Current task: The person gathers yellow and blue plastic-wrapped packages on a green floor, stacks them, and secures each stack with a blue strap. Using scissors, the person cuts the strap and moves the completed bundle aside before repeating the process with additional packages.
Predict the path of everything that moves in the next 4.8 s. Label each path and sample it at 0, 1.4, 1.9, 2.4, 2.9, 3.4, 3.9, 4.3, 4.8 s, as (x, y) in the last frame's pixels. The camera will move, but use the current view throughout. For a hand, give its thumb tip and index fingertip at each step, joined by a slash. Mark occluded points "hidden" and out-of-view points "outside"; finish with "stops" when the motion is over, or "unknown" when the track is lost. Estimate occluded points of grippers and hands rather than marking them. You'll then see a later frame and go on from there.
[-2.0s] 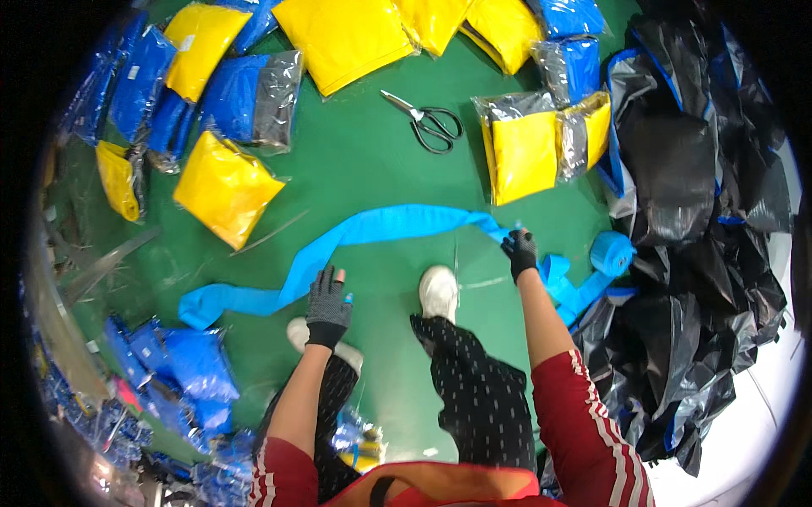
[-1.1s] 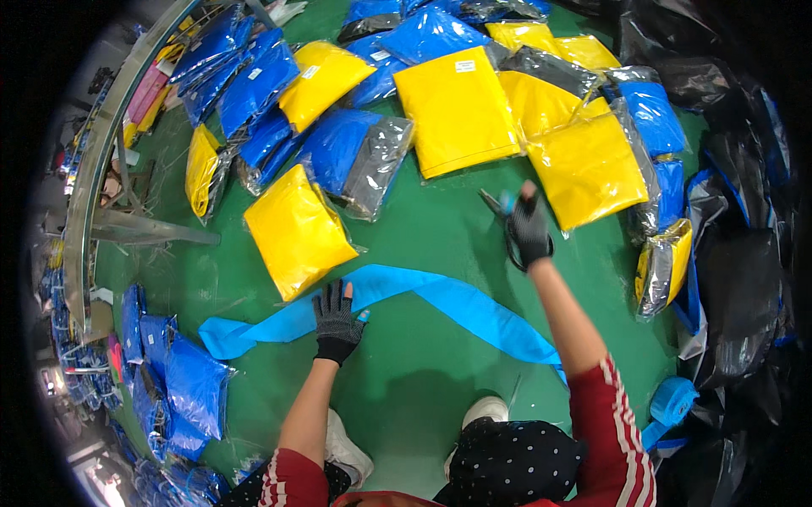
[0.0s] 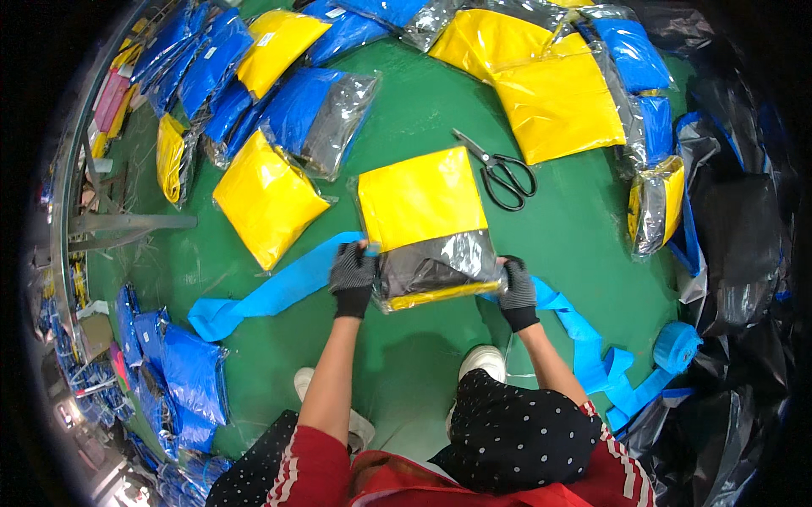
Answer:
yellow and grey wrapped package: (425, 226) (399, 270) (396, 220) stops
yellow and grey wrapped package: (562, 104) (559, 105) (405, 255) (403, 301) (386, 293) (386, 297) (408, 275) stops
yellow and grey wrapped package: (279, 48) (279, 48) (279, 48) (279, 48) (279, 48) (279, 48) (279, 48) (289, 30) (227, 206)
left hand: (372, 247)/(362, 246) (433, 305)/(418, 269) (303, 276)/(352, 250) (341, 292)/(336, 286) (347, 302)/(327, 287) (355, 310)/(330, 293) (314, 269)/(309, 254) (271, 62)/(275, 62) (204, 261)/(217, 258)
right hand: (500, 271)/(499, 256) (602, 112)/(618, 125) (483, 325)/(467, 309) (473, 257)/(487, 217) (418, 277)/(453, 243) (415, 285)/(448, 251) (497, 241)/(503, 216) (448, 60)/(448, 49) (279, 211)/(288, 172)

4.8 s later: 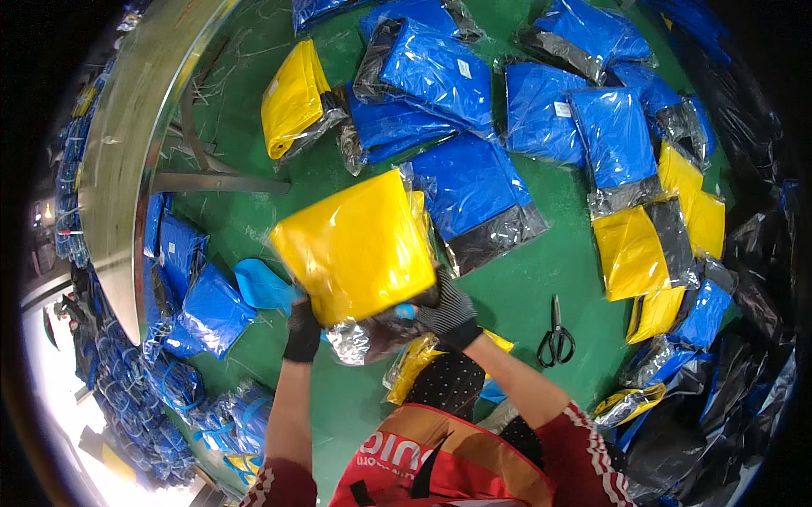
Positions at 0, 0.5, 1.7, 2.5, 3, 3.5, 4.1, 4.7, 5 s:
yellow and grey wrapped package: (355, 256) (375, 247) (434, 371) (434, 361) (456, 363) stops
yellow and grey wrapped package: (420, 222) hidden (441, 346) hidden hidden hidden hidden hidden hidden
yellow and grey wrapped package: (298, 99) (298, 99) (298, 99) (298, 99) (289, 90) (291, 99) (362, 156) (581, 259) (588, 262)
yellow and grey wrapped package: (643, 247) (643, 247) (643, 247) (643, 247) (643, 247) (641, 259) (565, 333) (556, 342) (572, 368)
left hand: (301, 280)/(306, 264) (328, 247)/(348, 241) (387, 374)/(385, 360) (387, 381)/(383, 370) (270, 115)/(287, 114) (300, 122)/(318, 116) (324, 239)/(339, 216) (528, 307)/(526, 299) (551, 355)/(549, 343)
right hand: (407, 305)/(428, 260) (402, 258)/(413, 229) (450, 409)/(452, 390) (473, 348)/(479, 343) (615, 293)/(631, 304) (656, 294)/(654, 296) (590, 380)/(590, 355) (604, 410)/(606, 400) (585, 403)/(568, 399)

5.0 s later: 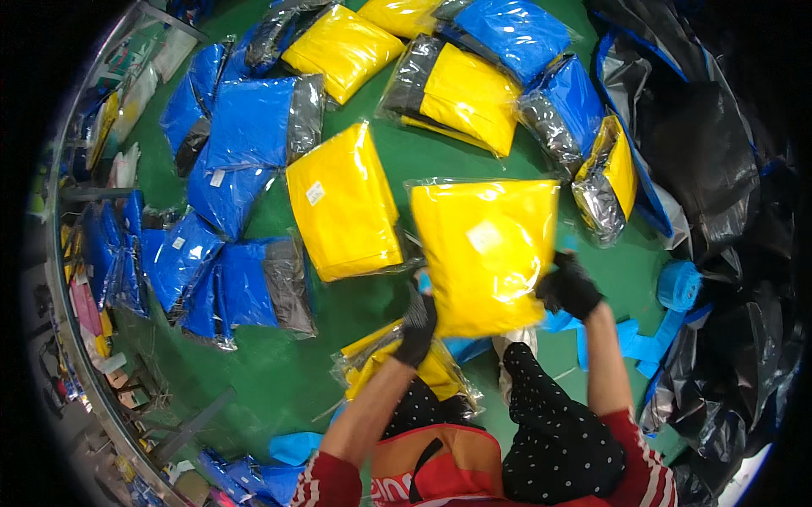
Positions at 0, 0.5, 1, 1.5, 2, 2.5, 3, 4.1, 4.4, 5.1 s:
yellow and grey wrapped package: (345, 200) hidden hidden hidden (383, 375) (399, 375) (409, 371) hidden hidden hidden
yellow and grey wrapped package: (486, 253) (354, 208) (346, 225) (345, 261) (408, 423) (417, 417) (419, 390) stops
yellow and grey wrapped package: (457, 95) (457, 95) (457, 95) (457, 95) (457, 95) (457, 95) (457, 95) (463, 86) (443, 113) hidden
yellow and grey wrapped package: (605, 177) (605, 177) (605, 177) (605, 177) (605, 177) (605, 177) (605, 177) (601, 185) (594, 188) (402, 211)
left hand: (433, 283)/(433, 273) (305, 212)/(297, 192) (287, 224)/(315, 222) (246, 284)/(289, 264) (376, 465)/(383, 456) (405, 441)/(399, 434) (421, 428)/(418, 419) (463, 148)/(456, 133) (419, 144)/(421, 142) (345, 225)/(355, 221)
right hand: (549, 254)/(532, 273) (388, 188)/(418, 161) (369, 184)/(407, 179) (379, 228)/(371, 218) (445, 423)/(448, 391) (464, 407)/(467, 397) (440, 397)/(455, 379) (637, 202)/(625, 209) (609, 212)/(604, 206) (434, 201)/(452, 178)

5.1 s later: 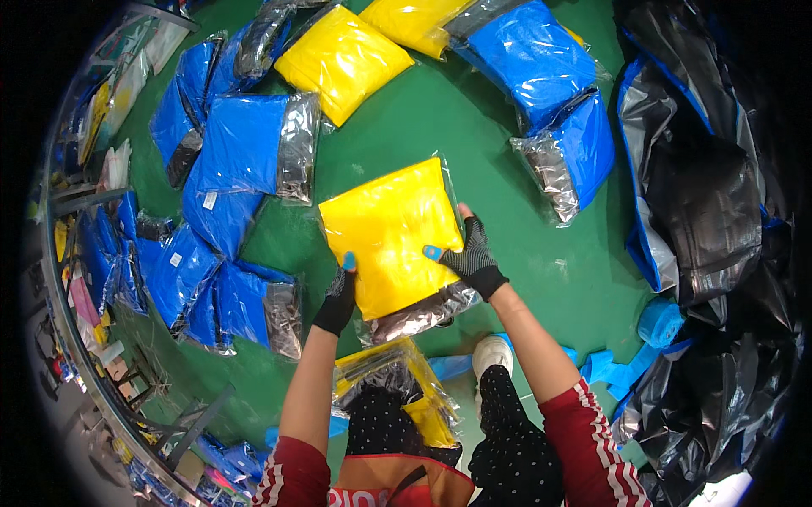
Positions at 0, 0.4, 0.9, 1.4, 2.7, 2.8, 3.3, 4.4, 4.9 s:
yellow and grey wrapped package: hidden hidden (355, 415) (378, 398) hidden hidden hidden hidden hidden
yellow and grey wrapped package: (396, 247) (391, 245) (378, 466) (389, 434) (391, 398) stops
yellow and grey wrapped package: (340, 63) (340, 63) (340, 63) (340, 63) (340, 63) (340, 63) (334, 73) (343, 84) (343, 84)
yellow and grey wrapped package: (412, 19) (412, 19) (412, 19) (412, 19) (412, 19) (412, 19) (412, 19) (397, 185) (362, 208)
yellow and grey wrapped package: (568, 33) (568, 33) (568, 33) (568, 33) (568, 33) (568, 33) (568, 33) hidden (368, 93)
blue and grey wrapped package: (523, 53) (523, 53) (523, 53) (523, 53) (523, 53) (523, 53) (517, 135) (565, 254) (565, 254)
left hand: (340, 255)/(349, 244) (331, 239)/(336, 229) (343, 498)/(343, 483) (374, 453)/(358, 440) (333, 369)/(322, 366) (327, 358)/(320, 348) (374, 99)/(371, 92) (348, 280)/(351, 274) (309, 245)/(305, 233)
right hand: (428, 249)/(449, 215) (427, 236)/(424, 213) (428, 480)/(416, 435) (417, 443)/(434, 404) (415, 350)/(440, 347) (451, 141)/(473, 122) (564, 157)/(569, 135) (445, 197)/(442, 182) (367, 248)/(362, 228)

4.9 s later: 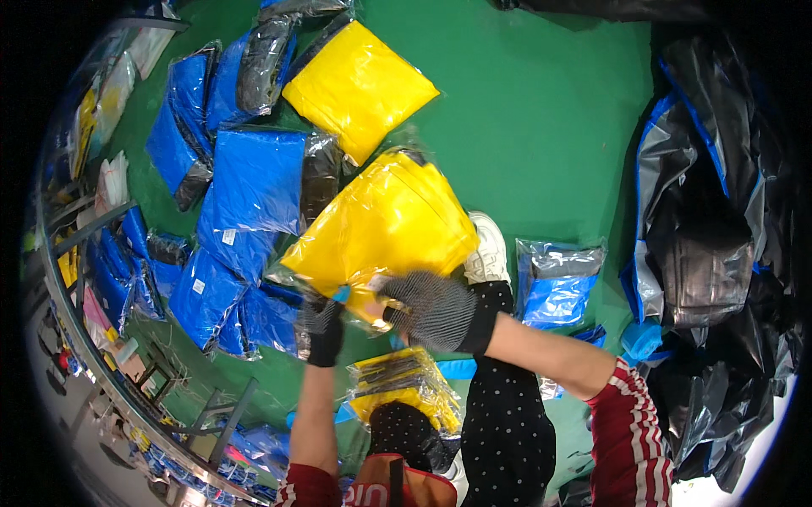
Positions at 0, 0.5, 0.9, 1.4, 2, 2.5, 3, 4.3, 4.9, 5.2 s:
yellow and grey wrapped package: (358, 89) (358, 89) (358, 89) (358, 89) (358, 89) (358, 89) (358, 89) (358, 89) (358, 89) (383, 64)
yellow and grey wrapped package: (381, 234) (398, 269) (396, 259) (427, 302) (345, 393) (408, 438) (405, 424) (402, 396) (405, 409) (405, 409)
yellow and grey wrapped package: (412, 215) (404, 263) (401, 267) outside outside (407, 443) (401, 415) hidden hidden hidden
left hand: (342, 295)/(334, 278) (350, 270)/(326, 248) (350, 243)/(357, 238) (335, 318)/(374, 292) (282, 429)/(306, 396) (381, 440)/(375, 432) (385, 438)/(380, 432) (359, 394)/(354, 383) (372, 323)/(358, 302) (371, 309)/(358, 286)
right hand: (402, 320)/(397, 300) (429, 284)/(441, 254) (421, 273)/(432, 244) (483, 356)/(471, 316) (382, 441)/(371, 396) (433, 433)/(440, 405) (433, 426)/(447, 399) (426, 386)/(447, 367) (444, 309)/(454, 299) (397, 115)/(392, 129)

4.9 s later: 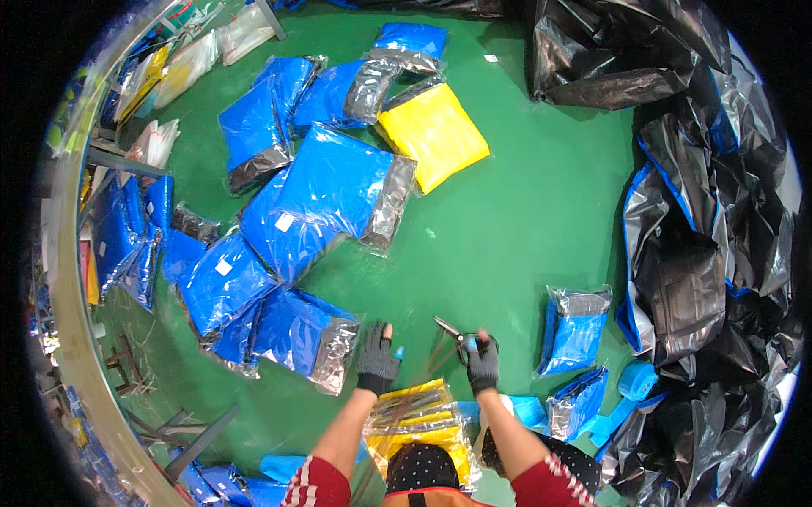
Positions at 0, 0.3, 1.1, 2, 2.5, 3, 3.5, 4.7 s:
yellow and grey wrapped package: (431, 133) (434, 133) (451, 153) (490, 296) (487, 295) (489, 293) (481, 300) (492, 294)
left hand: (397, 352)/(386, 328) (392, 342)/(385, 316) (381, 343)/(376, 316) (468, 301)/(472, 274) (466, 304)/(468, 274) (467, 303)/(468, 272) (444, 283)/(428, 256) (468, 296)/(470, 268)
right hand: (471, 340)/(479, 333) (454, 165)/(445, 177) (457, 187)/(455, 187) (477, 311)/(496, 285) (474, 308)/(491, 284) (466, 289)/(480, 260) (465, 287)/(481, 259) (479, 292)/(495, 265)

